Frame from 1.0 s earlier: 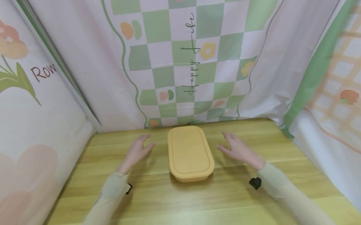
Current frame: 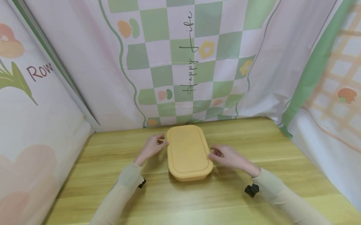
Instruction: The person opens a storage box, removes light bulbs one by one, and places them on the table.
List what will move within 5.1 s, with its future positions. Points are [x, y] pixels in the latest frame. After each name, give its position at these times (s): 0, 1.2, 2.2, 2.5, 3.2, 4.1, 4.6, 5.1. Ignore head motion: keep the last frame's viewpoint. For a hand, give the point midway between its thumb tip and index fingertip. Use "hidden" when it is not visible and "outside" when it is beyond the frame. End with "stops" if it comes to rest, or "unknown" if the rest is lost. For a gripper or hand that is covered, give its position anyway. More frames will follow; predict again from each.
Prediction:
yellow box lid: [189, 150] [189, 150] [187, 147] [182, 146] [166, 146] [144, 153] [129, 157] [123, 161]
left hand: [174, 139] [178, 140] [175, 136] [171, 136] [156, 138] [134, 142] [121, 147] [116, 150]
right hand: [217, 152] [215, 154] [213, 153] [211, 153] [195, 152] [172, 157] [157, 161] [152, 166]

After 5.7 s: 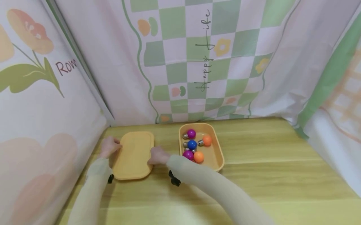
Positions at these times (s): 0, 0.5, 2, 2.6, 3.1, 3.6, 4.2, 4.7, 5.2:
left hand: [128, 146] [126, 146] [142, 137] [162, 136] [176, 141] [186, 144] [190, 146] stops
right hand: [159, 162] [157, 162] [163, 151] [185, 139] [199, 137] [208, 138] [209, 138] [211, 139] [212, 139]

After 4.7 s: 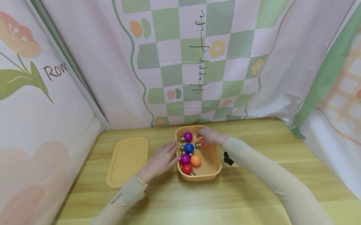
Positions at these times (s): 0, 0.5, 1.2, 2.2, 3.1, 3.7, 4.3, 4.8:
orange light bulb: [202, 143] [201, 143] [200, 139] [214, 128] [228, 132] [230, 138] stops
right hand: [208, 142] [209, 142] [211, 140] [221, 130] [235, 134] [237, 138] stops

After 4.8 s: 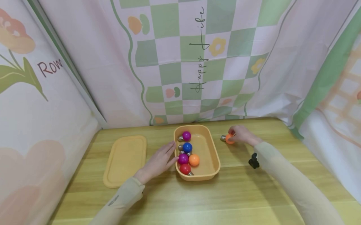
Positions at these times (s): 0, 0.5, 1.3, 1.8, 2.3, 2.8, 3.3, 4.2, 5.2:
right hand: [236, 137] [237, 137] [238, 138] [238, 136] [234, 134] [223, 135] [210, 146] [203, 159] [203, 160]

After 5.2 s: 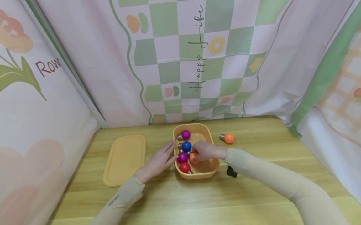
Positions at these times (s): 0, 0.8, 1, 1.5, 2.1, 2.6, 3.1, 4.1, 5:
orange light bulb: [193, 157] [198, 152] [200, 149] [207, 141] [219, 133] [229, 131] [235, 131] [239, 136] [238, 137]
right hand: [203, 159] [206, 153] [208, 151] [215, 143] [226, 135] [236, 132] [242, 132] [247, 136] [245, 136]

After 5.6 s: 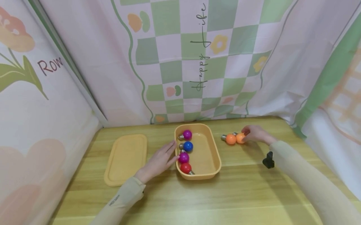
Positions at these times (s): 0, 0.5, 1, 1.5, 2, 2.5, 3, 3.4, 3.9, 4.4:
right hand: [249, 136] [248, 137] [248, 136] [246, 131] [232, 128] [218, 130] [206, 136] [200, 140] [196, 145] [195, 147]

